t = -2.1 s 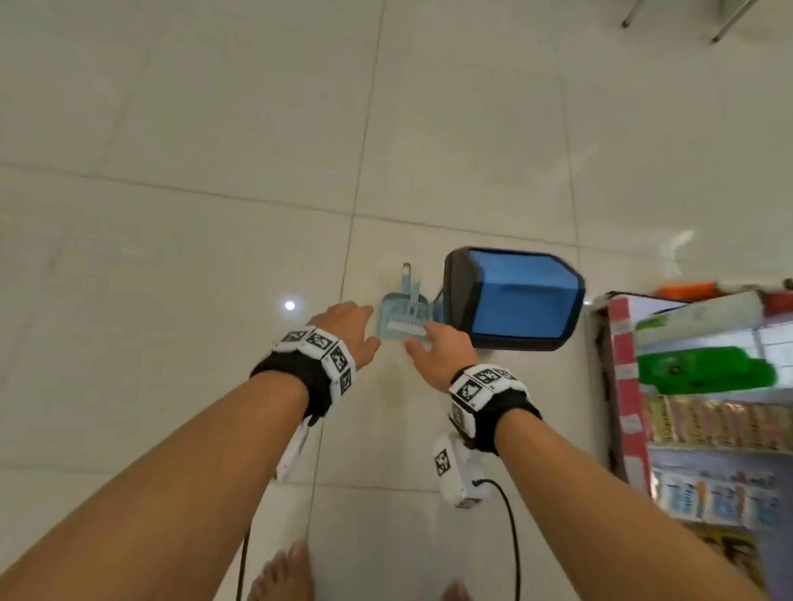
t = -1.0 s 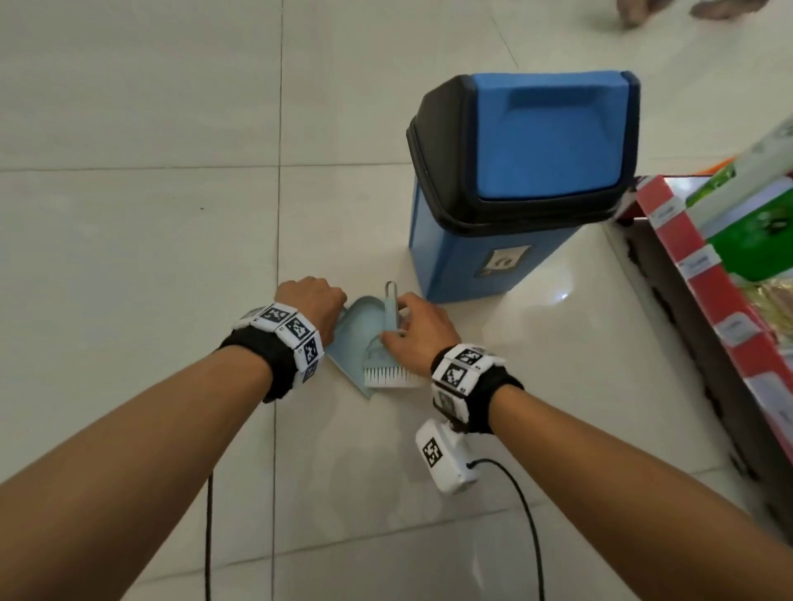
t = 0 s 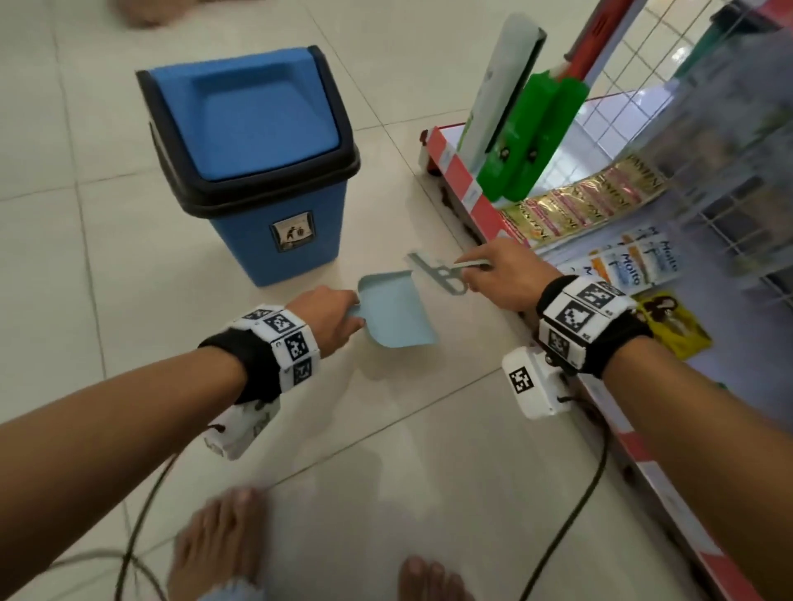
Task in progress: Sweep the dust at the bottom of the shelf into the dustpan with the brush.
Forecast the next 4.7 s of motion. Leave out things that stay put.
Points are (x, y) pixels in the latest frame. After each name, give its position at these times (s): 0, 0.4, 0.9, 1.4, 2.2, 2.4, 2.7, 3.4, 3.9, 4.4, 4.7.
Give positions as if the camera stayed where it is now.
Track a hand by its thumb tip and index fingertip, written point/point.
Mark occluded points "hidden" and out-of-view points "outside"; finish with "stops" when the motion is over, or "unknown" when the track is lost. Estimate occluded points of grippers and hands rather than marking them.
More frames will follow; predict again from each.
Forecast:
light blue dustpan: (393, 309) (409, 266) (411, 251) (396, 261) (397, 268) (404, 272) (404, 273) (407, 288) (413, 294) (421, 294) (412, 292)
small light blue hand brush: (446, 271) (436, 248) (435, 200) (424, 176) (436, 215) (445, 210) (411, 192) (451, 234) (454, 239) (471, 252) (443, 242)
left hand: (363, 317)/(350, 311) (385, 275)/(378, 277) (387, 260)/(383, 263) (371, 267)/(371, 265) (377, 279)/(374, 281) (388, 282)/(382, 279) (387, 285)/(381, 287) (392, 302)/(381, 301) (398, 309)/(389, 314) (406, 306)/(399, 309) (398, 302)/(392, 305)
right hand: (462, 269)/(454, 270) (446, 244)/(453, 266) (446, 208)/(440, 210) (440, 190)/(435, 193) (453, 225)/(451, 231) (463, 214)/(461, 218) (434, 194)/(429, 197) (470, 242)/(467, 251) (478, 248)/(475, 244) (497, 271)/(491, 269) (466, 251)/(459, 254)

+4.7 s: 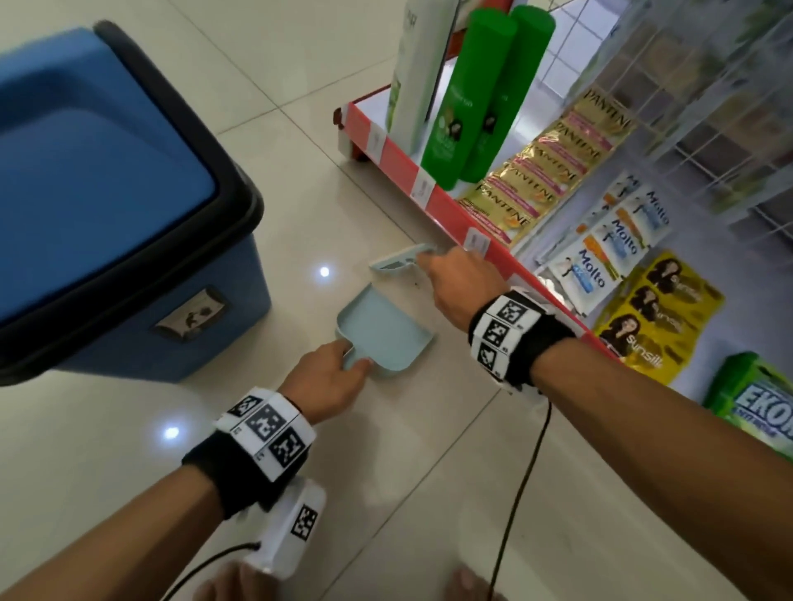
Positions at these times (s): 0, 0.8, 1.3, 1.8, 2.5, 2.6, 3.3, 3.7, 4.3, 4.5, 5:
light blue dustpan: (382, 331) (390, 315) (372, 304) (359, 295) (356, 289) (357, 290) (361, 301) (355, 302) (352, 296) (352, 295) (358, 301)
small light blue hand brush: (404, 259) (459, 261) (411, 234) (380, 206) (387, 216) (358, 192) (384, 215) (407, 251) (357, 206) (334, 170) (400, 237)
left hand: (369, 354)/(361, 353) (375, 339)/(367, 343) (358, 326)/(354, 331) (347, 316)/(342, 325) (341, 311)/(341, 323) (344, 312)/(344, 322) (344, 323)/(344, 330) (340, 323)/(338, 329) (337, 320)/(339, 325) (337, 318)/(340, 328) (341, 324)/(342, 332)
right hand: (437, 266)/(426, 268) (466, 300)/(474, 308) (433, 239)/(437, 242) (407, 221)/(409, 224) (408, 215)/(409, 220) (385, 186)/(381, 193) (412, 215)/(409, 218) (408, 252)/(428, 266) (377, 184)/(366, 178) (352, 158)/(354, 160) (414, 228)/(416, 234)

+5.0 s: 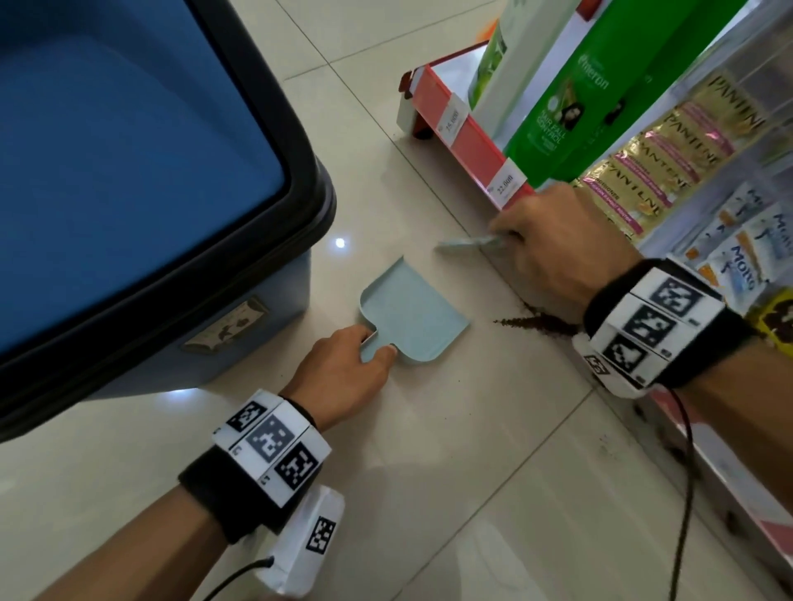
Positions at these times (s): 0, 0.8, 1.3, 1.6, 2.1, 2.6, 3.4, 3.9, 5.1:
light blue dustpan: (411, 312) (425, 323) (409, 331) (416, 321) (399, 326) (396, 328) (401, 304) (413, 317) (438, 389)
small light blue hand brush: (473, 243) (477, 240) (498, 274) (427, 162) (474, 270) (420, 229) (415, 160) (498, 262) (494, 294)
left hand: (392, 340)/(388, 346) (404, 352)/(399, 359) (390, 359)/(387, 367) (398, 347)/(395, 364) (380, 354)/(380, 353) (378, 355)/(378, 353) (387, 330)/(386, 329) (395, 346)/(392, 342) (414, 418)/(400, 435)
right hand: (494, 236)/(492, 240) (502, 233)/(499, 243) (522, 266)/(506, 260) (455, 159)/(435, 146) (491, 277)/(502, 282) (462, 225)/(455, 230) (441, 183)/(434, 191) (517, 281)/(528, 293) (536, 311)/(518, 301)

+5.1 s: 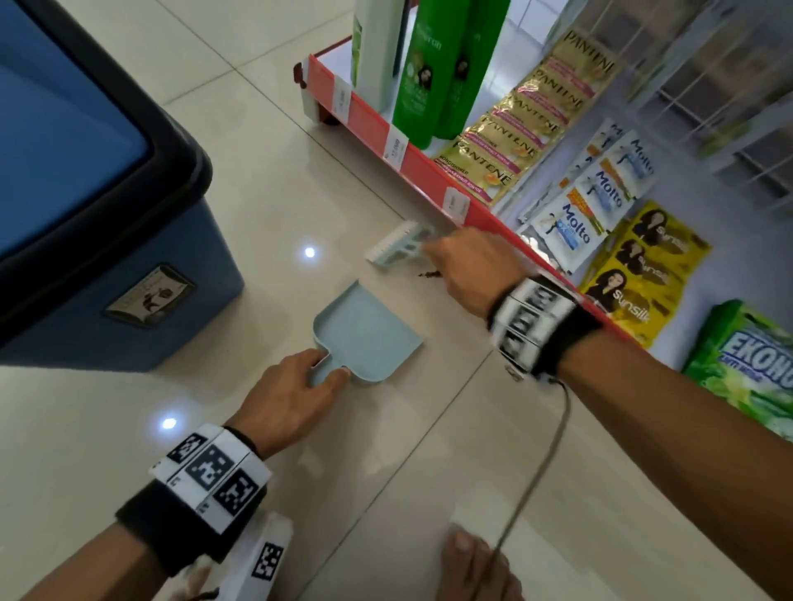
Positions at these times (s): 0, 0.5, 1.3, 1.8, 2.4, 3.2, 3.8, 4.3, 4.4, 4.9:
light blue dustpan: (364, 333) (364, 343) (386, 350) (397, 341) (417, 336) (394, 376) (402, 391) (377, 398) (379, 393) (429, 377)
small light blue hand brush: (404, 245) (416, 232) (428, 271) (435, 245) (498, 296) (468, 300) (508, 342) (453, 334) (493, 353) (523, 351)
left hand: (346, 361)/(336, 378) (349, 370)/(337, 389) (375, 380)/(360, 393) (383, 368)/(367, 387) (401, 362)/(388, 381) (375, 409)/(348, 432) (385, 424)/(358, 449) (364, 432)/(335, 458) (365, 426)/(333, 455) (410, 408)/(379, 432)
right hand: (439, 252)/(427, 249) (435, 239)/(439, 235) (452, 284)/(450, 284) (461, 264)/(459, 263) (529, 303)/(527, 324) (505, 321)/(490, 305) (552, 359)/(534, 344) (493, 350)/(478, 339) (533, 370)/(517, 358) (558, 369)/(548, 369)

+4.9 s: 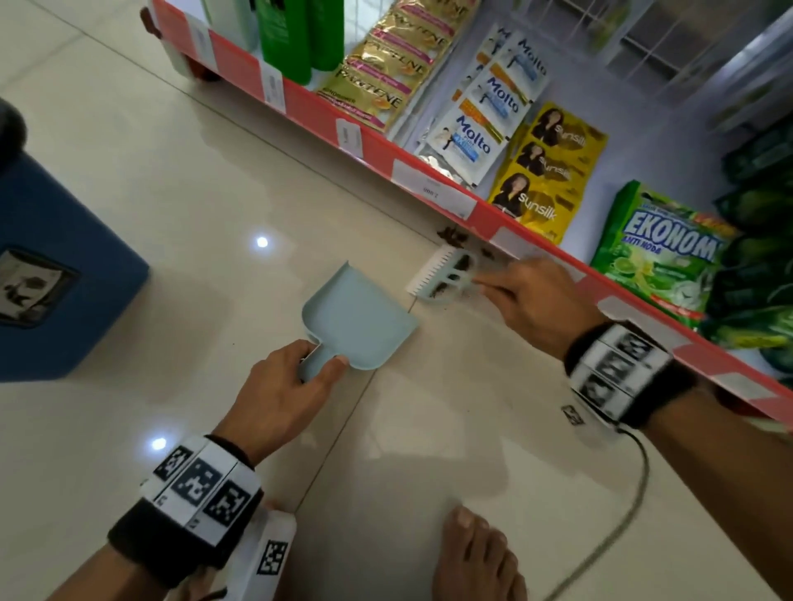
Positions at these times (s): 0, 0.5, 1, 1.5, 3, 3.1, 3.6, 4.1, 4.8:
light blue dustpan: (356, 317) (381, 313) (392, 316) (384, 315) (383, 319) (380, 318) (375, 318) (396, 330) (435, 346)
small light blue hand brush: (447, 274) (414, 217) (459, 251) (468, 264) (398, 218) (437, 245) (324, 181) (476, 287) (519, 302)
left hand: (342, 350)/(315, 380) (365, 344)/(339, 368) (377, 346)/(353, 369) (370, 345)/(344, 369) (367, 351)/(340, 376) (363, 350)/(335, 375) (361, 349)/(337, 374) (377, 360)/(352, 382) (415, 375)/(385, 396)
right hand: (481, 283)/(474, 286) (439, 230)/(438, 231) (487, 253)/(484, 266) (495, 266)/(497, 285) (427, 232)/(422, 232) (464, 263)/(461, 262) (347, 175)/(347, 177) (506, 276)/(511, 295) (548, 329)/(544, 321)

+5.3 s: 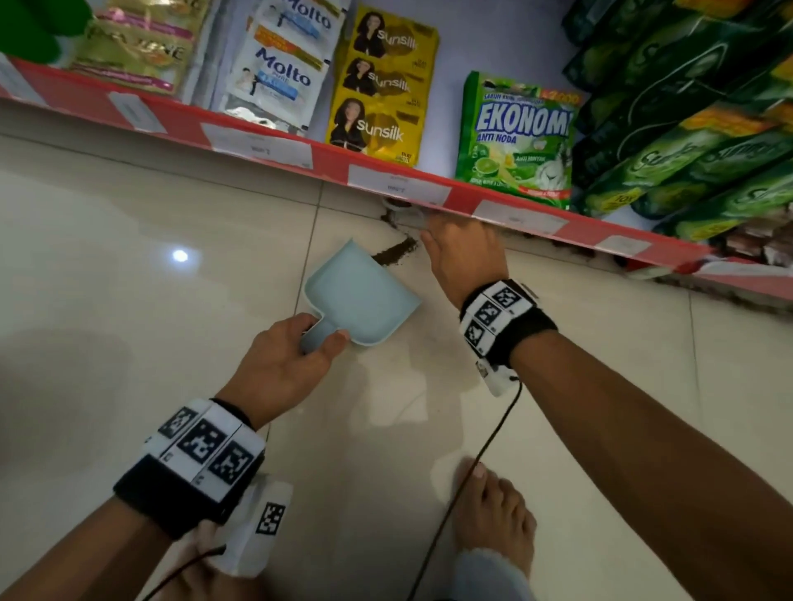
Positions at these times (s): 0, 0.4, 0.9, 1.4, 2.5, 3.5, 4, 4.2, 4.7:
light blue dustpan: (359, 295) (377, 306) (398, 316) (407, 313) (454, 321) (480, 319) (475, 318) (472, 320) (467, 319)
small light blue hand brush: (406, 217) (424, 212) (419, 219) (490, 235) (585, 264) (555, 274) (561, 277) (533, 274) (528, 275)
left hand: (345, 327)/(326, 348) (360, 341)/(340, 363) (381, 352)/(356, 378) (391, 347)/(367, 373) (436, 353)/(416, 374) (462, 349)/(439, 372) (456, 348)/(434, 372) stops
right hand: (432, 234)/(427, 219) (454, 232)/(451, 220) (452, 234)/(447, 221) (504, 249)/(506, 242) (593, 281)/(578, 247) (565, 306)/(556, 294) (563, 309)/(556, 303) (558, 304)/(555, 284) (553, 307)/(545, 296)

